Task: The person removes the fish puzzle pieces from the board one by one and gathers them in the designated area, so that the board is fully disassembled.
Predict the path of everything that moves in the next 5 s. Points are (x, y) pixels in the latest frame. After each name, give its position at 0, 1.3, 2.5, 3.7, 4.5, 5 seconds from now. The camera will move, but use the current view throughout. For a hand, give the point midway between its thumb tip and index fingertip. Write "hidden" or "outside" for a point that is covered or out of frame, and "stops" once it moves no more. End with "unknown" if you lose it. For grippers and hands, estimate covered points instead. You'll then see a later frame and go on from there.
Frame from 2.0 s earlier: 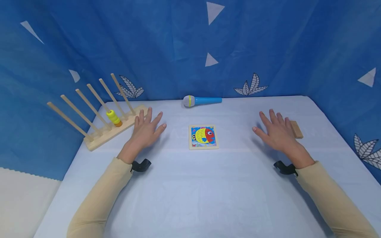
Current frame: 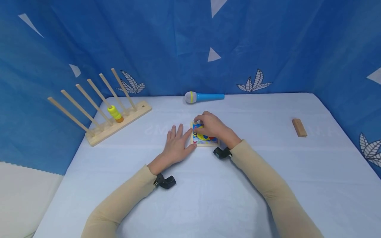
blue corner puzzle piece: (196, 127) (197, 128) (197, 127) (197, 126) (204, 121) (224, 120)
right hand: (193, 126) (196, 128) (195, 128) (194, 124) (202, 118) (223, 118)

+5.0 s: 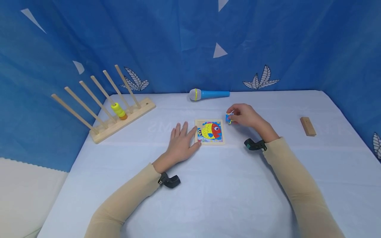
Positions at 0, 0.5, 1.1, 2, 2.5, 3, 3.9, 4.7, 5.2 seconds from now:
right hand: (228, 116) (229, 118) (229, 118) (230, 119) (230, 118) (231, 116) (208, 117) (207, 124) (207, 124)

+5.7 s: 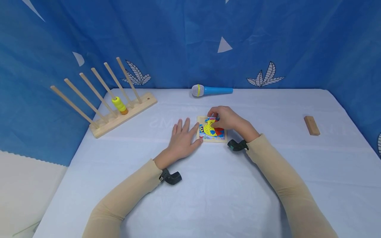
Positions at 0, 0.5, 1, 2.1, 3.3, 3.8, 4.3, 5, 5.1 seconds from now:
blue and yellow edge puzzle piece: (211, 121) (210, 121) (211, 120) (242, 118) (240, 119) (240, 119) (241, 119) hidden hidden
right hand: (210, 122) (210, 119) (211, 117) (243, 115) (242, 117) (242, 116) (242, 111) (221, 110) (220, 111)

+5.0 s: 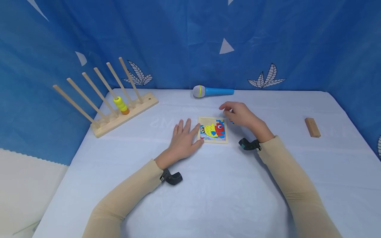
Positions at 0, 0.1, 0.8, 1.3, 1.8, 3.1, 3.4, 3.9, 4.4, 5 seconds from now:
red and blue fish-eye puzzle piece: (220, 124) (220, 124) (220, 123) (221, 123) (221, 123) (220, 123) (221, 122) (221, 121) (220, 121) (241, 116)
right hand: (222, 111) (221, 112) (218, 122) (219, 123) (219, 123) (218, 123) (218, 123) (218, 123) (218, 121) (240, 113)

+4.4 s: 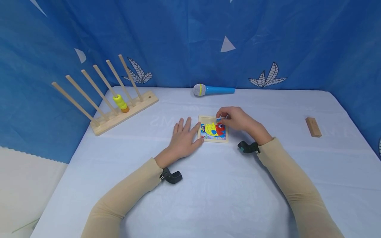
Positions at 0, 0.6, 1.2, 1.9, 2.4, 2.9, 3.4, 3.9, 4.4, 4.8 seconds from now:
red and blue fish-eye puzzle piece: (221, 120) (241, 115) (255, 120) stops
right hand: (219, 120) (241, 112) (255, 117) (255, 118) (255, 118) (254, 118) (254, 118) (253, 114) (223, 113) (205, 122)

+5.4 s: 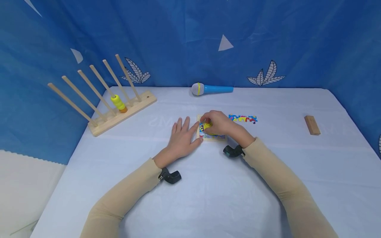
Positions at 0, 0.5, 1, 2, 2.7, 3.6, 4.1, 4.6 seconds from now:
yellow and blue fish-tail puzzle piece: (204, 128) (204, 127) (204, 127) (205, 126) (224, 116) (233, 125) stops
right hand: (202, 127) (202, 128) (203, 126) (206, 123) (226, 115) (235, 123) (236, 123) (235, 126)

